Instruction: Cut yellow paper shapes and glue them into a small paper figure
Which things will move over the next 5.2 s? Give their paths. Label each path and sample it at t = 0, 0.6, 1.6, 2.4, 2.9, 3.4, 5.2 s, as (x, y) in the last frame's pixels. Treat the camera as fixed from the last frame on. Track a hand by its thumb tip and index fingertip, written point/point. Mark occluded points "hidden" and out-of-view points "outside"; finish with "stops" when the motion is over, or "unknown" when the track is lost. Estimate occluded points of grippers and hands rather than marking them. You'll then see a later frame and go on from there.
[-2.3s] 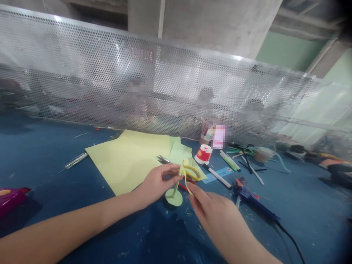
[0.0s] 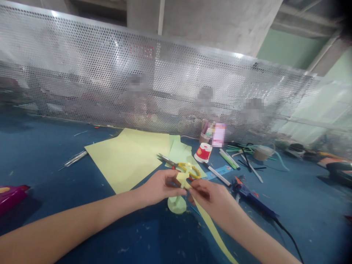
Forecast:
blue hot glue gun: (250, 197) (250, 197) (250, 197) hidden hidden (231, 199) hidden
left hand: (187, 194)/(187, 186) (187, 193)/(190, 187) (187, 195)/(190, 189) (186, 198)/(187, 193) (186, 196)/(186, 193) (187, 196)/(187, 195) (187, 197)/(187, 198)
right hand: (191, 189)/(188, 193) (207, 201)/(200, 194) (193, 196)/(188, 196) unknown

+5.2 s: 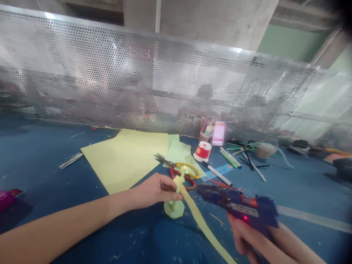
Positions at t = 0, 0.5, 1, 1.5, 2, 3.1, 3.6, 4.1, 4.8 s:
yellow paper strip figure on round green base: (178, 191) (176, 189) (173, 185) (172, 185) (174, 184) (174, 185) (176, 181) (178, 174) (178, 173)
blue hot glue gun: hidden (251, 198) (252, 203) (254, 208) stops
left hand: (181, 199)/(182, 200) (181, 198)/(181, 195) (179, 191)/(178, 188) (177, 190)/(178, 190) (177, 189)/(178, 181) (179, 196)/(179, 183) (180, 190)/(185, 183) (178, 183)/(177, 180) (177, 181)/(176, 178)

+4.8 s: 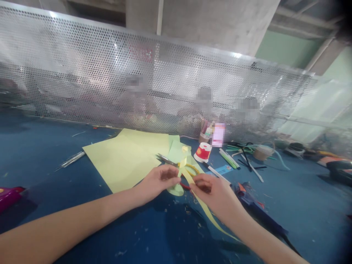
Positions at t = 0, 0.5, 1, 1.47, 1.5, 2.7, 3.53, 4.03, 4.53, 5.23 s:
yellow paper strip figure on round green base: (181, 172) (182, 175) (182, 178) (182, 179) (182, 179) (179, 177) (179, 175) (178, 175) stops
blue hot glue gun: (254, 205) (254, 205) (254, 205) (254, 205) (254, 205) (254, 205) (254, 205) (265, 195) (276, 185) (209, 198)
left hand: (181, 180)/(180, 177) (182, 184)/(179, 178) (183, 189)/(186, 179) (183, 192)/(186, 182) (183, 191)/(186, 181) (183, 188)/(185, 182) (183, 187)/(185, 182) (180, 186)/(181, 181) stops
right hand: (191, 185)/(191, 186) (191, 185)/(186, 183) (188, 185)/(186, 184) (186, 186)/(181, 186) (186, 186)/(181, 185) (185, 183)/(188, 179) (191, 187)/(188, 182) unknown

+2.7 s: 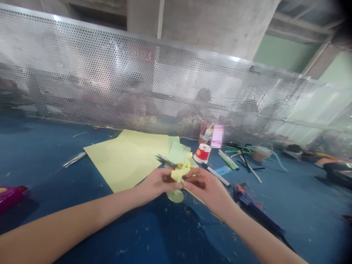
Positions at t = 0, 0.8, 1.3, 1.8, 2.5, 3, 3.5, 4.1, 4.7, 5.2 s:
blue hot glue gun: (252, 205) (252, 205) (262, 195) (272, 185) (208, 196) (206, 195) (206, 198) (207, 198) (227, 197) (251, 204)

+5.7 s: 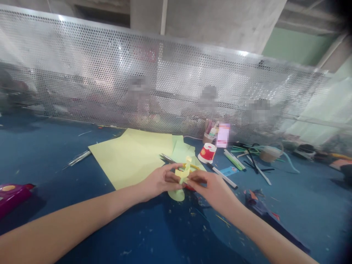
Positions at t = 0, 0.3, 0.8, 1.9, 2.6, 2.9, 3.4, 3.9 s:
left hand: (183, 189)/(184, 166) (183, 190)/(183, 164) (183, 191)/(184, 169) (183, 182)/(181, 174) (182, 187)/(180, 169) (183, 184)/(181, 168) (182, 184)/(181, 176) (183, 187)/(181, 177)
right hand: (188, 181)/(185, 184) (187, 183)/(184, 187) (185, 185)/(184, 191) (186, 181)/(183, 179) (185, 181)/(184, 178) (194, 180)/(191, 178) (193, 185)/(187, 180) (192, 189)/(184, 183)

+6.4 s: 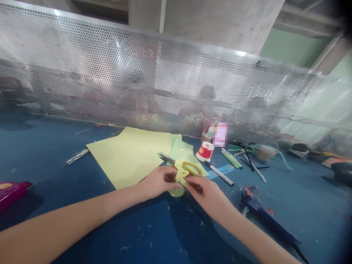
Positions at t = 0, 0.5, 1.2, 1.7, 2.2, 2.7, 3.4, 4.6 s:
left hand: (182, 187)/(177, 184) (183, 189)/(176, 186) (183, 191)/(185, 180) (182, 190)/(179, 180) (180, 189)/(182, 175) (180, 181)/(180, 174) (181, 183)/(180, 176) (183, 182)/(186, 175)
right hand: (187, 184)/(182, 184) (186, 186)/(183, 186) (184, 185)/(183, 182) (183, 182)/(188, 177) (179, 181)/(190, 176) (185, 182)/(190, 177) (191, 191)/(189, 187) (193, 189)/(190, 186)

